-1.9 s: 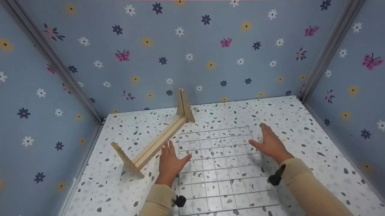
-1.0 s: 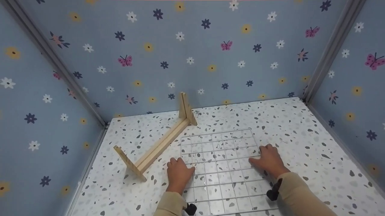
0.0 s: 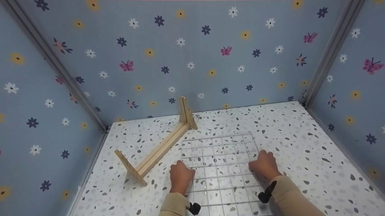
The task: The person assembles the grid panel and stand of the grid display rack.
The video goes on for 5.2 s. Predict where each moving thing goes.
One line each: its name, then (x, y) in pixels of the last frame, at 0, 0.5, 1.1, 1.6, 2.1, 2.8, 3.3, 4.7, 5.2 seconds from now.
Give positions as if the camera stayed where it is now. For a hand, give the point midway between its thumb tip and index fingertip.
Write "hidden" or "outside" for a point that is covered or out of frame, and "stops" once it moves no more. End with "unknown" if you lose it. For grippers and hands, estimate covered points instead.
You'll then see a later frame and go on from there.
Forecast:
white wire grid panel: (223, 171) (223, 171) (222, 171) (221, 168) (219, 160) (217, 150) (217, 145) (216, 136) (216, 135)
left hand: (184, 166) (182, 164) (182, 166) (181, 161) (176, 152) (175, 142) (173, 136) (171, 128) (171, 126)
right hand: (251, 160) (250, 162) (247, 163) (248, 156) (246, 147) (248, 136) (249, 127) (250, 115) (251, 113)

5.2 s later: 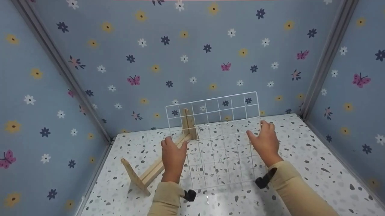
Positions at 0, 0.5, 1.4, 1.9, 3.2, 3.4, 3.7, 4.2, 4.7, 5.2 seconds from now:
right hand: (250, 123) (251, 122) (251, 122) (252, 123) (253, 124) (254, 124) (255, 125) (255, 126) (255, 128) (237, 135)

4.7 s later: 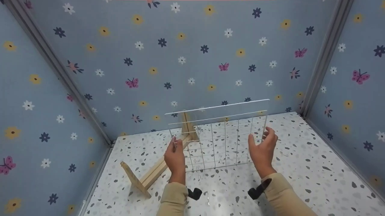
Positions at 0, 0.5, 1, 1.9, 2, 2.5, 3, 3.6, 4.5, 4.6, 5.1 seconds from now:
left hand: (173, 136) (173, 135) (174, 136) (174, 135) (174, 135) (175, 135) (175, 135) (162, 132) (121, 138) (118, 139) (118, 153)
right hand: (254, 128) (236, 135) (224, 139) (213, 137) stops

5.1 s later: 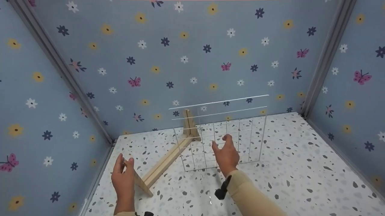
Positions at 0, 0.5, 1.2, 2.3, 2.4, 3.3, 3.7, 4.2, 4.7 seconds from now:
wooden rack stand: (168, 160) (167, 160) (166, 159) (166, 159) (167, 159) (167, 160) (167, 160) (172, 159) (176, 160)
left hand: (121, 152) (123, 156) (123, 156) (124, 156) (124, 156) (125, 155) (126, 155) (129, 153) (133, 151)

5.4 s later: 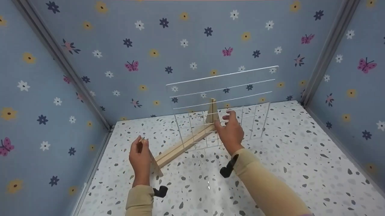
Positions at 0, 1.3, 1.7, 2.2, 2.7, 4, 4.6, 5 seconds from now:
white wire grid panel: (221, 115) (224, 105) (225, 101) (225, 97) (223, 93) (215, 87) stops
wooden rack stand: (186, 145) (197, 146) (200, 146) (204, 147) (209, 147) (215, 148) (219, 148) (219, 148)
left hand: (139, 135) (152, 133) (154, 132) (158, 131) (162, 131) (171, 130) (174, 130) (175, 130)
right hand: (216, 113) (219, 103) (220, 99) (220, 95) (218, 92) (211, 86) stops

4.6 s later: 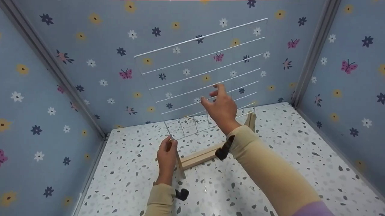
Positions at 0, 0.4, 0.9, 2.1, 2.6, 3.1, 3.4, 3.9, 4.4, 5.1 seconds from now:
white wire grid panel: (207, 91) (207, 93) (207, 94) (210, 100) (212, 101) (214, 103) (212, 106) (213, 109) (213, 113) (214, 117)
right hand: (203, 90) (203, 92) (203, 93) (206, 99) (207, 100) (208, 102) (207, 106) (208, 109) (207, 112) (208, 116)

